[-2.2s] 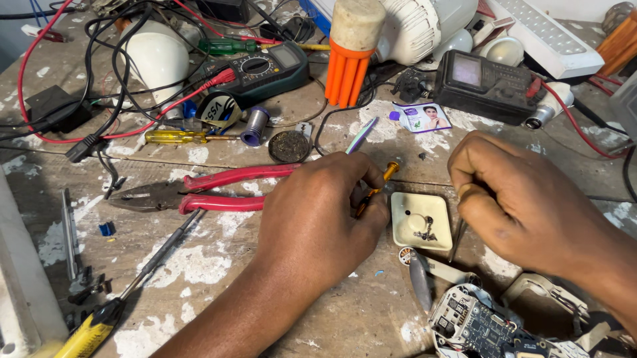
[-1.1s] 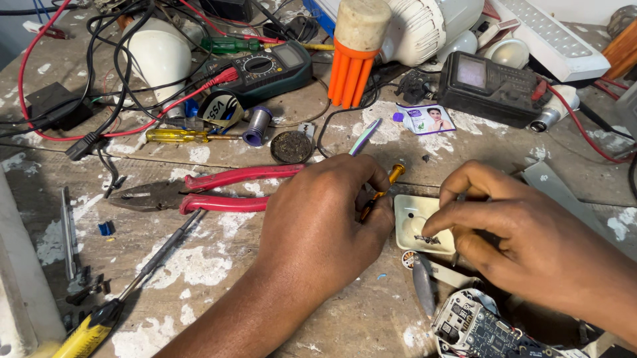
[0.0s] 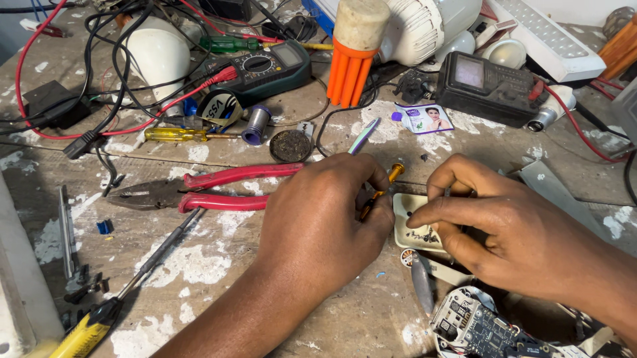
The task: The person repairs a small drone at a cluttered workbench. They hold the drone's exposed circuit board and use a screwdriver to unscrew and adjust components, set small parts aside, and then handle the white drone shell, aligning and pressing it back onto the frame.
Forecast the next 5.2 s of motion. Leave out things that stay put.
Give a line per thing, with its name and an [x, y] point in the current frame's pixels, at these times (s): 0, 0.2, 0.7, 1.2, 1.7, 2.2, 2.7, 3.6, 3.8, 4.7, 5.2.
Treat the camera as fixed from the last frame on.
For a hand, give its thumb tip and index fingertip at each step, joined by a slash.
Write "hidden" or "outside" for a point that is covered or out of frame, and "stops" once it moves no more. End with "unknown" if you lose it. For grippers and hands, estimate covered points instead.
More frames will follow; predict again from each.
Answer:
orange precision screwdriver: [382, 188] [382, 189] [380, 191] [380, 187] [381, 188] [381, 188] [381, 189] [457, 243] [516, 263] [541, 314] [541, 311]
small cream screw tray: [421, 223] [417, 223] [406, 223] [422, 225] [423, 223] [422, 221] [423, 224] [469, 239] stops
small drone with exposed circuit board: [491, 333] [491, 333] [491, 333] [491, 333] [491, 333] [491, 333] [491, 333] [491, 333] [491, 333] [492, 355] [489, 352]
left hand: [384, 207]/[374, 189] [383, 208]/[373, 191] [384, 209]/[375, 189] [380, 209]/[374, 191] [379, 210]/[372, 193] [384, 207]/[373, 188] [382, 209]/[372, 191] [432, 269]/[435, 247] [460, 263]/[471, 254] outside/[509, 331] outside/[514, 329]
right hand: [443, 238]/[416, 225] [425, 242]/[413, 226] [420, 246]/[417, 227] [451, 227]/[441, 208] [460, 237]/[433, 232] [423, 242]/[415, 223] [422, 246]/[421, 226] outside/[581, 346] outside/[553, 350] outside/[542, 347] outside/[543, 347]

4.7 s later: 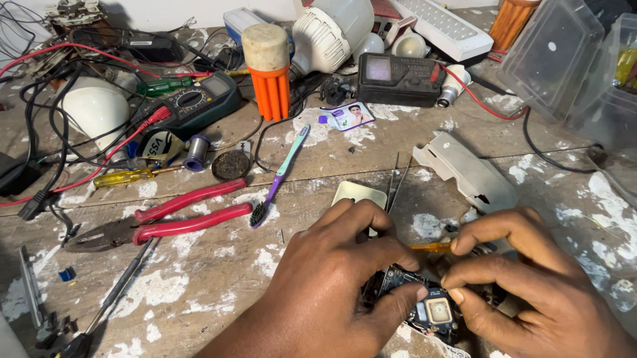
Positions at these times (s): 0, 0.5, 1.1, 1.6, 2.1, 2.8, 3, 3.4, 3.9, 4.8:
right hand: [459, 300]/[457, 280] [456, 296]/[456, 279] [456, 299]/[451, 282] [455, 303]/[446, 285] [476, 329]/[442, 289] [459, 311]/[438, 289] [466, 302]/[446, 294] [478, 316]/[443, 299] [476, 333]/[438, 296] [441, 303]/[432, 288]

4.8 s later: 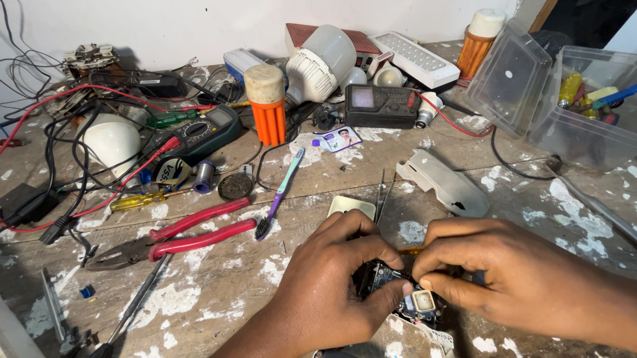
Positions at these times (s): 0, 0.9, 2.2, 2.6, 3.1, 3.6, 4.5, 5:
orange precision screwdriver: [409, 251] [407, 242] [415, 247] [416, 247] [414, 247] [416, 246] [418, 247] [419, 237]
left hand: [404, 296]/[396, 269] [402, 293]/[393, 264] [409, 287]/[394, 269] [406, 287]/[394, 269] [405, 287]/[395, 270] [407, 288]/[395, 270] [408, 287]/[397, 270] [408, 284]/[395, 253]
right hand: [428, 291]/[420, 280] [435, 262]/[435, 254] [439, 290]/[435, 282] [437, 292]/[433, 280] [439, 285]/[436, 281] [436, 294]/[432, 277] [439, 260]/[424, 245] [442, 250]/[435, 242]

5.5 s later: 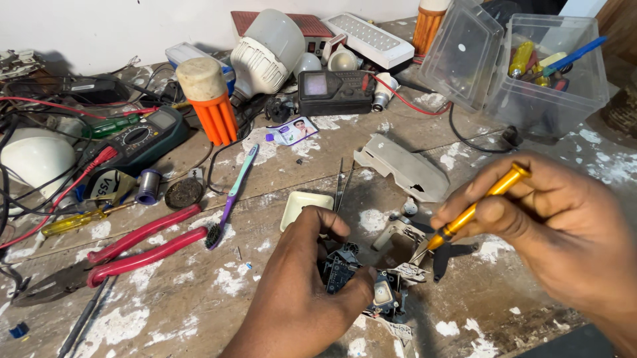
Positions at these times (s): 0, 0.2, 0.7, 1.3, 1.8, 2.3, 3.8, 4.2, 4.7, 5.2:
orange precision screwdriver: [472, 212] [452, 222] [437, 227] [435, 228] [423, 235] [403, 253] [409, 245] [404, 251] [413, 241] [406, 241]
left hand: [370, 276]/[340, 236] [369, 276]/[340, 236] [368, 276]/[340, 240] [368, 276]/[338, 240] [370, 278]/[339, 234] [352, 269]/[329, 238] [346, 311]/[343, 266] stops
right hand: [483, 210]/[471, 200] [459, 222]/[446, 211] [444, 227]/[430, 214] [438, 235]/[430, 218] [403, 267]/[418, 208] [412, 264]/[382, 216] [415, 264]/[397, 208] [416, 259]/[390, 214] [403, 260]/[391, 210] [404, 257]/[391, 204]

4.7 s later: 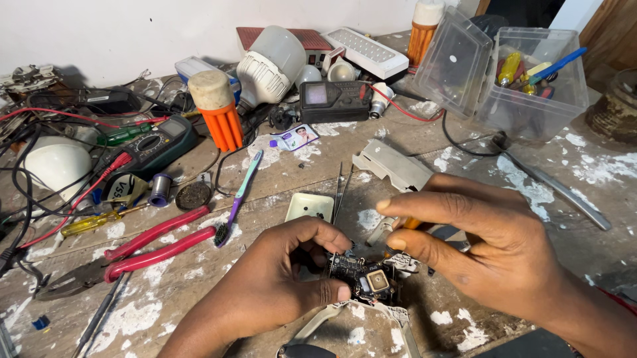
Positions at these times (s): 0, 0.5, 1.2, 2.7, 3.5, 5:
left hand: [347, 299]/[342, 257] [349, 299]/[344, 258] [350, 299]/[345, 257] [348, 301]/[349, 254] [307, 246]/[295, 197] [319, 254]/[304, 198]
right hand: [397, 245]/[385, 200] [398, 242]/[385, 193] [408, 243]/[394, 196] [421, 236]/[421, 202] [427, 229]/[439, 213] [420, 246]/[428, 221]

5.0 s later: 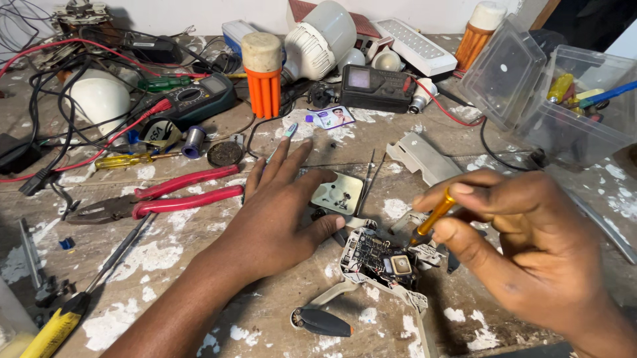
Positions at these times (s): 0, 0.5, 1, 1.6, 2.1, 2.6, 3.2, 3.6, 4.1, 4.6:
orange precision screwdriver: [433, 219] [422, 224] [442, 217] [451, 216] [453, 230] [457, 229] [459, 226] [457, 226] [455, 223] [441, 217]
small drone with exposed circuit board: [376, 258] [380, 242] [377, 256] stops
left hand: [340, 229]/[333, 173] [343, 228]/[336, 182] [352, 273]/[358, 233] stops
right hand: [452, 234]/[469, 209] [434, 239]/[437, 209] [458, 226]/[476, 185] [468, 219]/[493, 179] [470, 242]/[497, 201] [475, 239]/[502, 199] [479, 236]/[504, 192] [477, 236]/[496, 195] [475, 235]/[503, 195] [457, 228]/[476, 182]

